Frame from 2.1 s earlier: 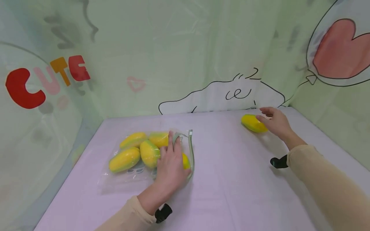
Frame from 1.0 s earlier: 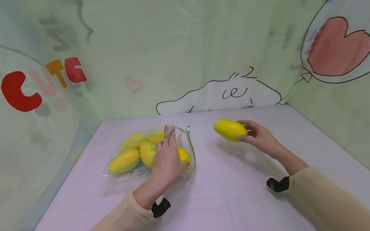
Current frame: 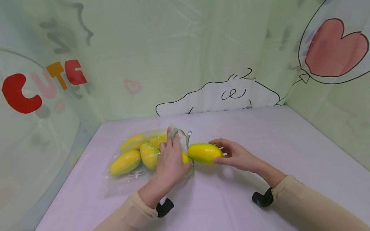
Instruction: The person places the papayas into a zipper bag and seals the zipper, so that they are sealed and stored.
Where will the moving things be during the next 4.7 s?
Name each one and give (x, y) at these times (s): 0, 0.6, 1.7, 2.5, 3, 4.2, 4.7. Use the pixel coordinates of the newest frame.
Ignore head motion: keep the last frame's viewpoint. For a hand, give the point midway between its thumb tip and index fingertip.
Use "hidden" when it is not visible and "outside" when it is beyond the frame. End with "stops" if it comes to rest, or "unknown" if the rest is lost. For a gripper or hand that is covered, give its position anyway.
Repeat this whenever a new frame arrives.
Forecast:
yellow-green papaya: (205, 154) (204, 157) (193, 155) (185, 147) (180, 143) (179, 144) (172, 143)
clear zipper bag of papayas: (149, 161) (149, 162) (148, 163) (149, 163) (146, 163) (144, 164) (141, 164)
left hand: (194, 148) (198, 157) (196, 163) (197, 162) (197, 160) (193, 165) (192, 166)
right hand: (219, 152) (216, 156) (204, 156) (201, 152) (198, 154) (196, 150) (193, 150)

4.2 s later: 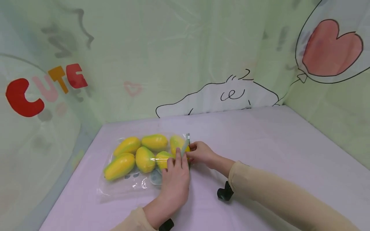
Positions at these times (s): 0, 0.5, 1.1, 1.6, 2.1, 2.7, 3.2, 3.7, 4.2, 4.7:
yellow-green papaya: (179, 145) (172, 144) (187, 146) (187, 146) (187, 146) (187, 146) (188, 142) (187, 141) (187, 139) (185, 136)
clear zipper bag of papayas: (145, 165) (142, 165) (152, 166) (157, 167) (163, 168) (163, 168) (164, 165) (166, 163) (167, 161) (167, 159)
left hand: (193, 166) (192, 166) (204, 172) (220, 176) (203, 130) (206, 137) (204, 128) (203, 124) (202, 120) (199, 116)
right hand: (195, 151) (193, 151) (213, 137) (215, 136) (212, 136) (208, 138) (206, 130) (204, 126) (207, 134) (211, 151)

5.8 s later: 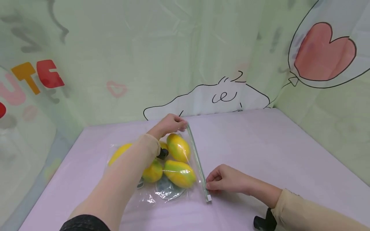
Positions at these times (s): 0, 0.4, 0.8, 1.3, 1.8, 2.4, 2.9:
yellow-green papaya: (179, 148) (179, 148) (179, 148) (179, 148) (181, 149) (208, 151) (215, 151)
clear zipper bag of papayas: (157, 170) (157, 170) (154, 170) (154, 170) (156, 171) (183, 170) (190, 170)
left hand: (195, 124) (196, 125) (157, 131) (114, 193) (115, 210) (142, 208) (151, 210)
right hand: (214, 187) (204, 139) (198, 127) (196, 127) (200, 129) (226, 131) (232, 131)

